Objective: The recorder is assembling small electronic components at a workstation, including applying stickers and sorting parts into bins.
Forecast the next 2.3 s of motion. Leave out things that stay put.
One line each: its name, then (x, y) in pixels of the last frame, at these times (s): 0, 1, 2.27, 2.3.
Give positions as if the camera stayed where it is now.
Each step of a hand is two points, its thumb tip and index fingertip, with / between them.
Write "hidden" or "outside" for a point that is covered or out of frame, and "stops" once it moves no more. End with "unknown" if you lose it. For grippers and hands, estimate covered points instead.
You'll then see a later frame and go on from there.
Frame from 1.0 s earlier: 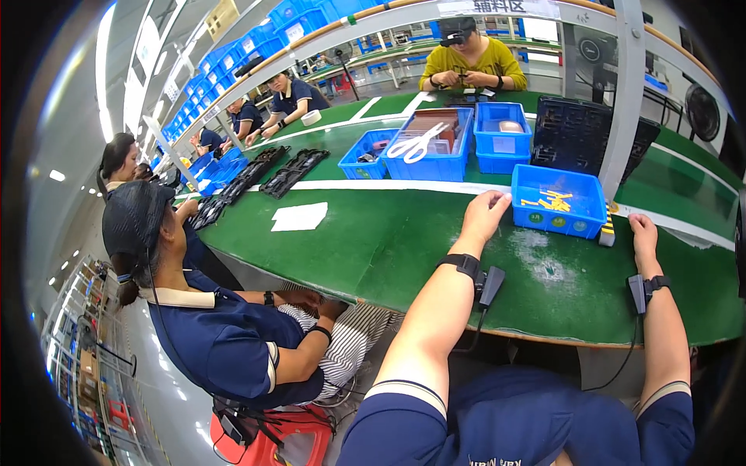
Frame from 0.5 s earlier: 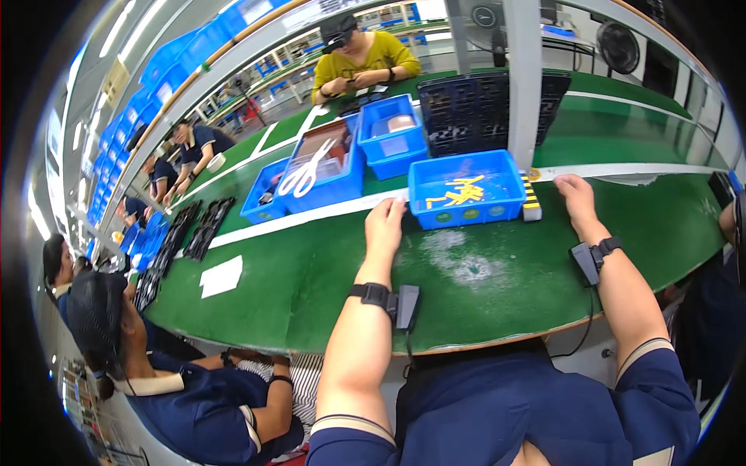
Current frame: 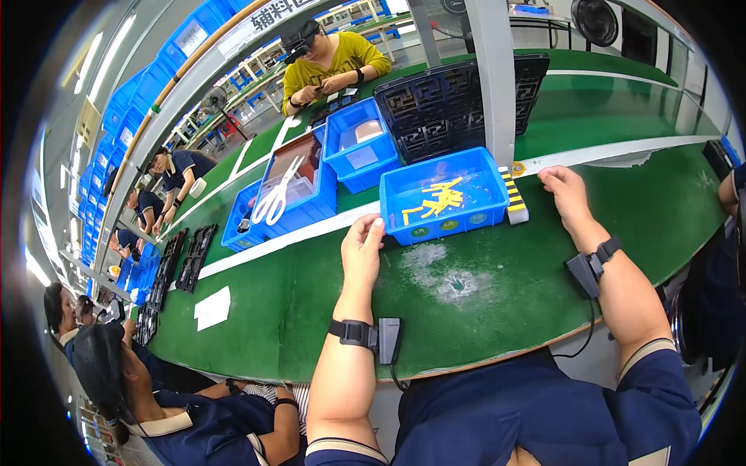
small blue bin with beige sheets: (356, 136) (354, 135) (290, 154) (288, 154)
left hand: (377, 220)/(379, 217) (365, 164)/(352, 152) (293, 178)/(280, 173) (292, 178)/(279, 174)
right hand: (542, 175)/(539, 176) (521, 302)/(508, 304) stops

